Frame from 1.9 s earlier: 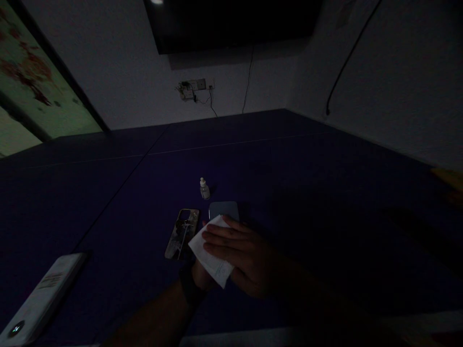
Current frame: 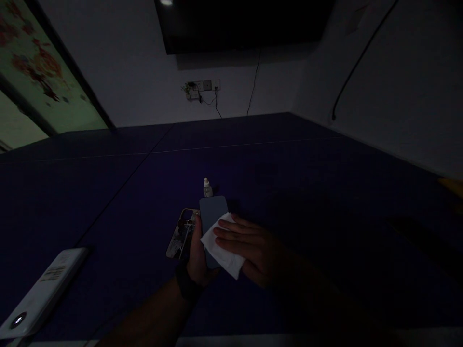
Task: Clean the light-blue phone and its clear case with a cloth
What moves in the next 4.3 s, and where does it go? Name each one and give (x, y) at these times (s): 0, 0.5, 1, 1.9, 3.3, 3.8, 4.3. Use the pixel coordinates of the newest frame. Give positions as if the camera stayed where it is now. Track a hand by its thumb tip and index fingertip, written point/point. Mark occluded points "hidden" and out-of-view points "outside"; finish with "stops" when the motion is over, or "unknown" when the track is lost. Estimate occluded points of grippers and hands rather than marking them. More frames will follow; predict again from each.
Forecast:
white cloth: (224, 247) (233, 235) (216, 246) (230, 230) (232, 230) (231, 239) (234, 227)
right hand: (243, 259)/(216, 244) (245, 250)/(220, 235) (234, 265)/(207, 244) (239, 241)/(235, 238) (241, 239)/(220, 227) (241, 243)/(216, 230) (241, 236)/(218, 225)

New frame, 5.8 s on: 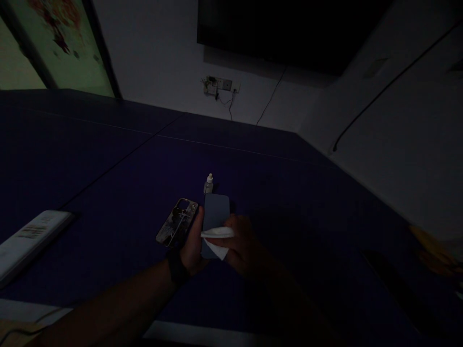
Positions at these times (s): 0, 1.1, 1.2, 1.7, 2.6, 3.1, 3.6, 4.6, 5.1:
light-blue phone: (216, 224) (206, 218) stops
white cloth: (218, 241) (215, 245) (217, 235) (218, 234) (226, 230) (220, 235) (229, 236) (216, 238) (204, 247)
left hand: (206, 207)/(230, 214) (191, 202)/(217, 206) (190, 202)/(215, 206) (188, 201)/(211, 202) (190, 201)/(214, 203) (192, 203)/(217, 205) (191, 202)/(217, 206) (192, 203)/(218, 206) (193, 203)/(221, 207)
right hand: (224, 245)/(203, 229) (222, 254)/(199, 238) (221, 253)/(200, 234) (227, 246)/(207, 226) (232, 245)/(209, 227) (229, 246)/(206, 229) (236, 243)/(214, 233) (224, 249)/(203, 231) (212, 258)/(201, 253)

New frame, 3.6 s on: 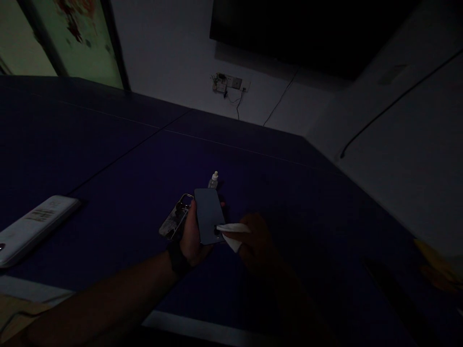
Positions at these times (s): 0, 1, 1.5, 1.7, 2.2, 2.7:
light-blue phone: (210, 215) (212, 215) (210, 213) (210, 213) (210, 212) (223, 215)
white cloth: (232, 234) (218, 235) (206, 243) (219, 235) (224, 234) (254, 211)
left hand: (196, 198)/(221, 203) (197, 198)/(222, 204) (197, 199)/(225, 205) (199, 199)/(223, 201) (198, 198)/(222, 202) (218, 204)/(234, 213)
right hand: (239, 241)/(217, 230) (226, 247)/(206, 227) (214, 254)/(203, 248) (225, 246)/(212, 237) (228, 244)/(218, 236) (253, 213)/(253, 210)

